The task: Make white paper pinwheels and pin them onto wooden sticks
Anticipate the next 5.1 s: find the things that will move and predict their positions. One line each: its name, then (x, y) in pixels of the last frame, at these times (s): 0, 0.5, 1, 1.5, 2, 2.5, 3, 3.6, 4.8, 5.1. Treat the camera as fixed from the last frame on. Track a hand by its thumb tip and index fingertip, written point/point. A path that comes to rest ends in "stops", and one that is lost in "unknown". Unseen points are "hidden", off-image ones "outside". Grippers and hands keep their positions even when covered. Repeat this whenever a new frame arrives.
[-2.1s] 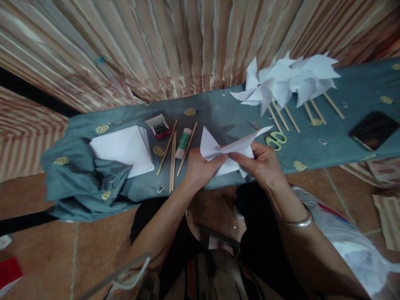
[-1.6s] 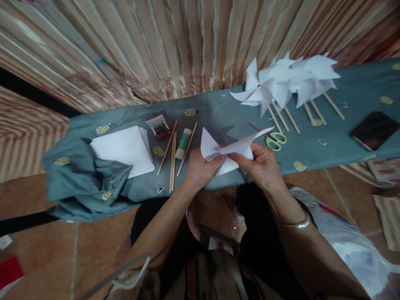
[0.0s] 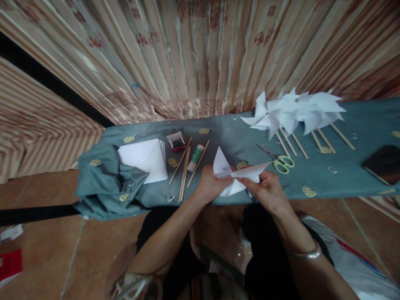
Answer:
white paper pinwheel: (236, 174) (237, 177) (240, 178) (250, 175) (252, 177) (251, 178) (245, 185) (241, 195) (256, 199) (260, 196)
wooden stick: (198, 163) (198, 163) (198, 163) (198, 163) (198, 163) (210, 159) (217, 170) (210, 181) (220, 175) (236, 179)
left hand: (238, 178)/(235, 175) (241, 180)/(234, 177) (244, 179)/(233, 180) (217, 157)/(223, 160) (204, 160)/(207, 154) (204, 155)/(206, 152) (219, 166)/(222, 166) (220, 173)/(224, 173) (232, 171)/(232, 170) (242, 182)/(241, 182)
right hand: (235, 178)/(237, 176) (239, 179)/(240, 179) (242, 181)/(244, 184) (255, 178)/(255, 179) (258, 178)/(257, 179) (258, 180)/(257, 183) (252, 186)/(252, 187) (249, 196)/(246, 192) (254, 196)/(248, 196) (259, 194)/(251, 187)

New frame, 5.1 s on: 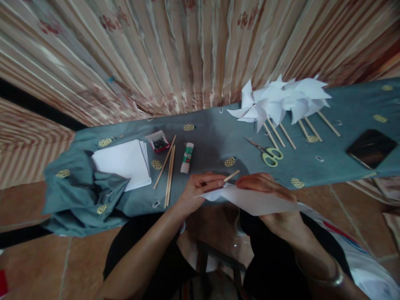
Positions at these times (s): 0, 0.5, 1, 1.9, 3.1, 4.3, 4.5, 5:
white paper pinwheel: (246, 198) (248, 197) (244, 197) (246, 195) (245, 195) (229, 179) (224, 178) (219, 172)
wooden stick: (216, 186) (221, 184) (224, 183) (222, 183) (226, 180) (194, 199) (189, 202) (192, 197)
left hand: (228, 184)/(228, 181) (227, 182)/(227, 179) (225, 181)/(226, 178) (222, 189)/(226, 184) (228, 185)/(228, 185) (215, 185)/(212, 199) (209, 184)/(207, 197) (205, 177)/(206, 187)
right hand: (246, 196)/(236, 189) (248, 194)/(240, 186) (246, 194)/(240, 186) (248, 190)/(243, 184) (247, 191)/(241, 184) (229, 179)/(231, 177) (223, 178)/(225, 176) (219, 174)/(222, 166)

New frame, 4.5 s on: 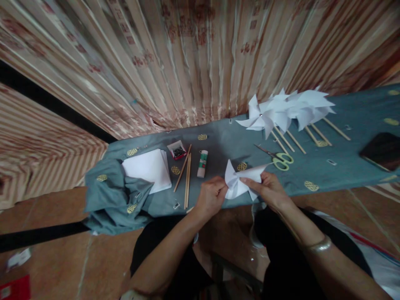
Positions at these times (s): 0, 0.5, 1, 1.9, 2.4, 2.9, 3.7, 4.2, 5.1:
white paper pinwheel: (239, 179) (234, 174) (236, 176) (231, 179) (226, 180) (227, 181) (236, 178) (235, 177) (234, 181)
wooden stick: (213, 195) (211, 188) (214, 188) (213, 207) (207, 203) (208, 202) (214, 195) (223, 202) (231, 218)
left hand: (225, 185)/(224, 197) (221, 180)/(222, 188) (225, 187)/(226, 192) (233, 182)/(227, 190) (226, 180)/(224, 185) (226, 179)/(222, 185) (236, 192)/(230, 190) (228, 203)/(229, 199) (237, 210)/(237, 207)
right hand: (238, 179)/(239, 178) (234, 175)/(236, 169) (236, 181)/(236, 173) (231, 183)/(233, 177) (227, 185)/(228, 178) (227, 185)/(225, 178) (237, 181)/(237, 174) (237, 183)/(236, 175) (234, 185)/(240, 180)

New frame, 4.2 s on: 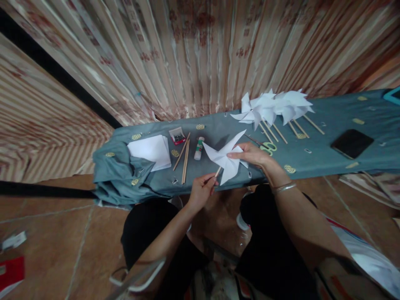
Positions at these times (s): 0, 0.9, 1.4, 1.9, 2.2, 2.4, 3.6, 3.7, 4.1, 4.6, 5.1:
white paper pinwheel: (226, 156) (226, 164) (227, 164) (226, 164) (226, 164) (226, 164) (227, 165) (227, 165) (227, 163) (226, 159) (230, 152)
wooden stick: (215, 178) (221, 191) (223, 191) (224, 189) (224, 189) (225, 188) (225, 190) (225, 189) (224, 188) (226, 187) (229, 182)
left hand: (219, 176)/(220, 176) (226, 183)/(226, 183) (227, 184)/(229, 189) (227, 184)/(231, 197) (227, 184)/(230, 198) (227, 184)/(231, 198) (228, 182)/(233, 197) (228, 183)/(233, 197) (227, 182)/(233, 195) (229, 182)/(234, 194) (233, 176)/(237, 187)
right hand: (226, 159)/(227, 156) (225, 167)/(231, 164) (226, 166)/(234, 164) (225, 166)/(234, 165) (225, 167)/(234, 165) (225, 166)/(233, 165) (225, 166)/(232, 165) (224, 165)/(231, 166) (226, 164)/(232, 165) (224, 161)/(233, 163) (238, 137)/(242, 147)

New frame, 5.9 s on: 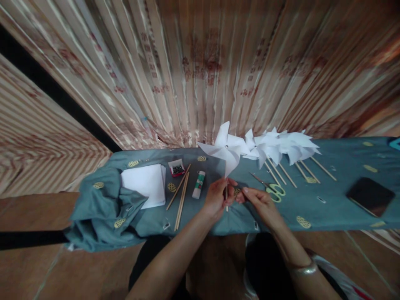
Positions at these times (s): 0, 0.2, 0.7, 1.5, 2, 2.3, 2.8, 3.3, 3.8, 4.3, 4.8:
white paper pinwheel: (226, 147) (224, 148) (225, 147) (226, 144) (231, 143) (233, 143) (239, 150) (249, 154) stops
wooden stick: (226, 180) (222, 180) (223, 178) (224, 177) (229, 176) (231, 175) (236, 180) (242, 184) stops
left hand: (231, 175)/(235, 186) (226, 174)/(231, 185) (227, 175)/(232, 185) (227, 176)/(231, 180) (231, 180)/(230, 181) (235, 186)/(230, 183) (241, 191)/(236, 188) (245, 196)/(240, 194) stops
right hand: (241, 190)/(236, 200) (230, 197)/(228, 207) (218, 204)/(220, 210) (219, 201)/(219, 204) (223, 199)/(223, 203) (226, 199)/(226, 202) (255, 174)/(249, 180) (283, 162)/(280, 165) (286, 162)/(284, 161) (262, 172)/(257, 172) (255, 175)/(255, 172)

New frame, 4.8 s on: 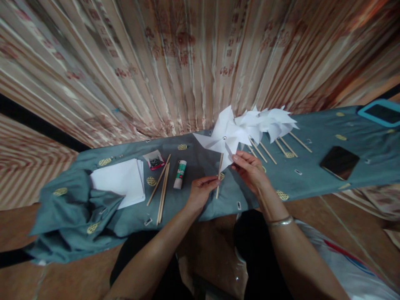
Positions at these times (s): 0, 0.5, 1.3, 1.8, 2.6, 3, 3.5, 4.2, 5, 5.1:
right hand: (232, 158)/(233, 155) (229, 158)/(231, 159) (226, 159)/(229, 160) (253, 145)/(251, 152) (248, 148)/(249, 145) (241, 152)/(242, 153) (236, 155)/(237, 157) (231, 157)/(232, 161) (225, 161)/(226, 166) (223, 163)/(224, 169)

